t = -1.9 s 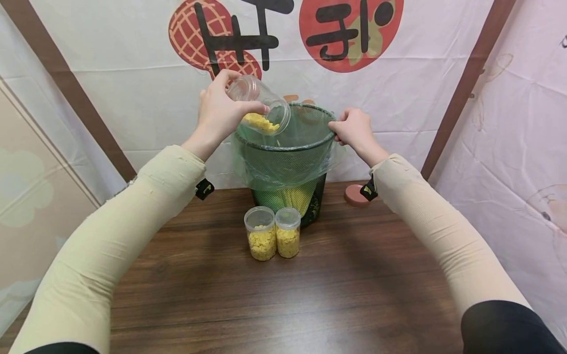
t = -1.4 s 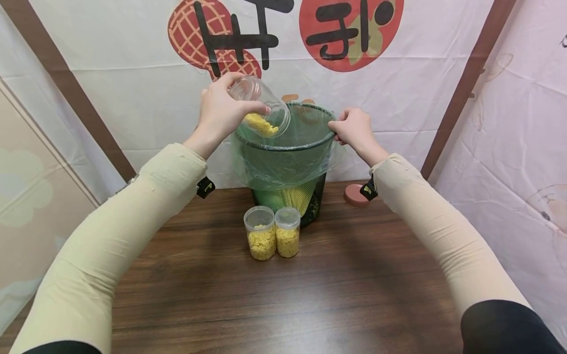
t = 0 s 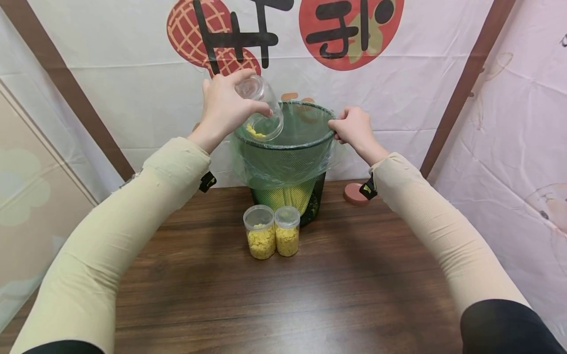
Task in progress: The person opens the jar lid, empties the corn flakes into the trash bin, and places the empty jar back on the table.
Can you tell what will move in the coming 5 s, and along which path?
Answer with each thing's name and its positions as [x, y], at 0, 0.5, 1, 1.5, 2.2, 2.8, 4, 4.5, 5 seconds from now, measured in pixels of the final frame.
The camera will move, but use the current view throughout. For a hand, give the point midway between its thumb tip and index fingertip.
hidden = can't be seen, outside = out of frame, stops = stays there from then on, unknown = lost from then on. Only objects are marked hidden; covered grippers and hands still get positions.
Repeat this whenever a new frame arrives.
wide clear plastic jar: [260, 107] [265, 96] [265, 99] [270, 102] [272, 107] [272, 108] [280, 102] [279, 106] [276, 101]
left hand: [253, 90] [254, 74] [257, 80] [268, 83] [267, 80] [273, 87] [262, 82] [268, 83] [278, 86]

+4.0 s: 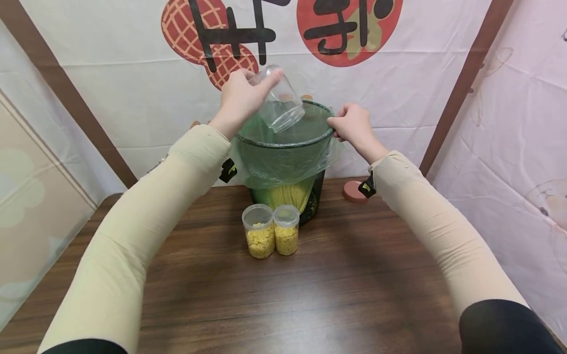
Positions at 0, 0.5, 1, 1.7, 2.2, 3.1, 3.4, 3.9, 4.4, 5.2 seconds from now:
wide clear plastic jar: [277, 99] [277, 103] [273, 98] [275, 102] [274, 96] [269, 100] [272, 103] [272, 106] [264, 99] [256, 99]
left hand: [259, 79] [266, 80] [276, 83] [273, 81] [256, 72] [266, 86] [262, 80] [260, 83] [248, 81] [234, 83]

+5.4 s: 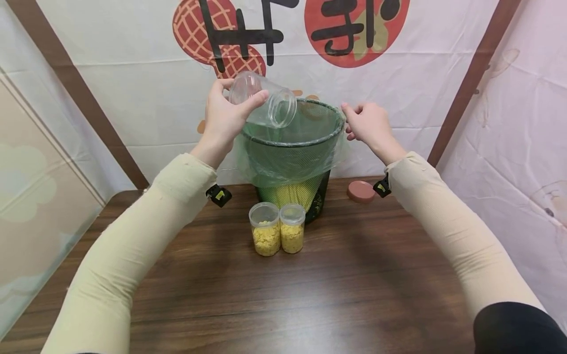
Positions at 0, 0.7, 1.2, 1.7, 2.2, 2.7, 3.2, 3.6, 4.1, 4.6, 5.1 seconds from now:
wide clear plastic jar: [262, 99] [251, 96] [228, 93] [212, 98] [192, 112] [175, 127] [169, 154] [173, 169] [182, 177] [188, 178] [191, 185]
left hand: [241, 87] [223, 90] [197, 93] [190, 105] [176, 117] [162, 133] [166, 157] [167, 171] [176, 177] [179, 178] [180, 187]
right hand: [333, 113] [342, 123] [343, 140] [346, 144] [353, 149] [354, 160] [359, 170] [363, 177] [367, 182] [371, 184] [373, 185]

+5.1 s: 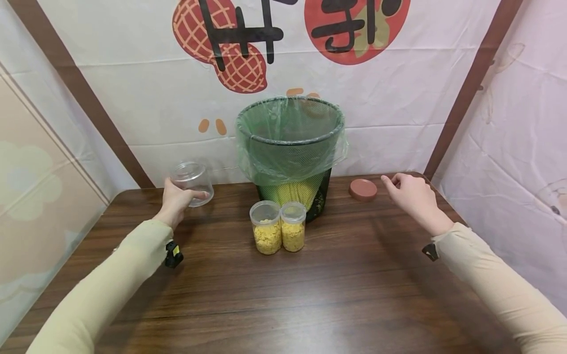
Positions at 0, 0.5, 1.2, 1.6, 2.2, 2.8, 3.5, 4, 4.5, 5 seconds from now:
left hand: [182, 186] [184, 191] [183, 195] [182, 196] [183, 198] [182, 198] [169, 195] [180, 198] [202, 202] [214, 208]
right hand: [375, 183] [373, 184] [372, 184] [372, 184] [370, 184] [370, 184] [366, 186] [355, 189] [333, 199] [308, 207]

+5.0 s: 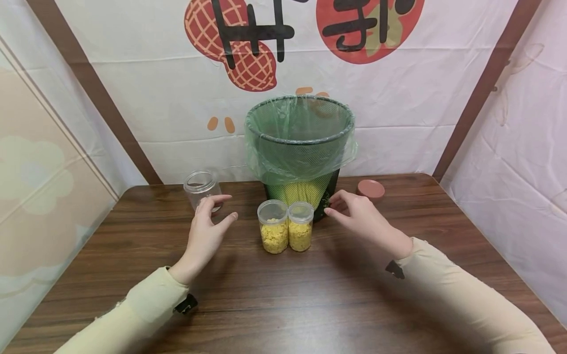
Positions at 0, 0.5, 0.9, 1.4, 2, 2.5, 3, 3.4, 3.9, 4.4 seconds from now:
narrow lidded jar of corn flakes: [300, 227] [300, 227] [300, 227] [301, 226] [304, 225] [316, 212] [324, 206] [320, 200] [317, 195] [314, 197]
left hand: [222, 206] [227, 210] [226, 208] [223, 208] [225, 209] [233, 203] [246, 198] [260, 195] [277, 203] [288, 213]
right hand: [316, 207] [299, 218] [292, 220] [290, 219] [294, 218] [309, 207] [319, 199] [318, 193] stops

